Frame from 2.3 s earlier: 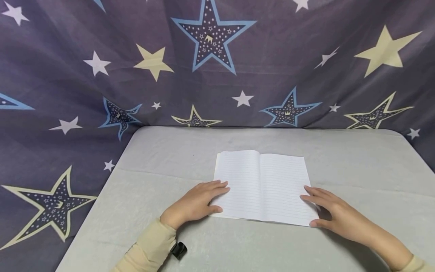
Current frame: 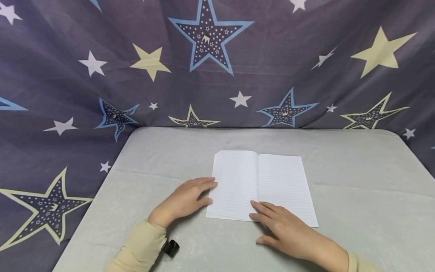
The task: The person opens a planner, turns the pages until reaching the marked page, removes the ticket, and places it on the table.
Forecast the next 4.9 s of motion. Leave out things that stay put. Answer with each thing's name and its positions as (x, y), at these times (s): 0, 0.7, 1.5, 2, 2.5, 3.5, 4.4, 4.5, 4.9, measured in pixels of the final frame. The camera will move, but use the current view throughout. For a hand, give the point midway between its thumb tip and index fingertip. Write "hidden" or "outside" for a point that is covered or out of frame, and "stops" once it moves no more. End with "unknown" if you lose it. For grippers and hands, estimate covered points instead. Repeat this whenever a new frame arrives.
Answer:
left hand: (210, 191) (217, 199) unknown
right hand: (249, 227) (291, 211) (290, 194) (254, 207) (248, 229) (282, 171) (280, 164) (280, 165) (285, 161)

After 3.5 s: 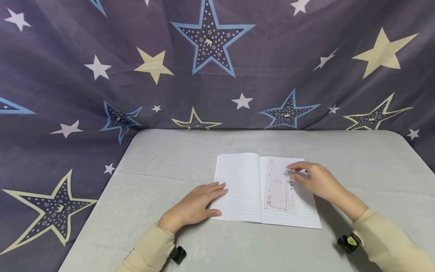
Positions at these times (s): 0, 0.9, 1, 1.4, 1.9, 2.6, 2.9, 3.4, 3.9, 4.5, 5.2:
lined notebook with cream cover: (262, 190) (262, 190) (262, 190) (262, 190) (262, 190) (262, 190) (262, 190) (263, 189) (263, 189) (275, 188) (289, 189)
white paper ticket with red print: (279, 184) (280, 184) (279, 183) (287, 182) (330, 182) (338, 185) stops
right hand: (284, 172) (283, 165) (283, 166) (288, 162) (328, 160) (333, 162) (326, 168) (299, 208) (300, 208) (302, 209) (305, 209)

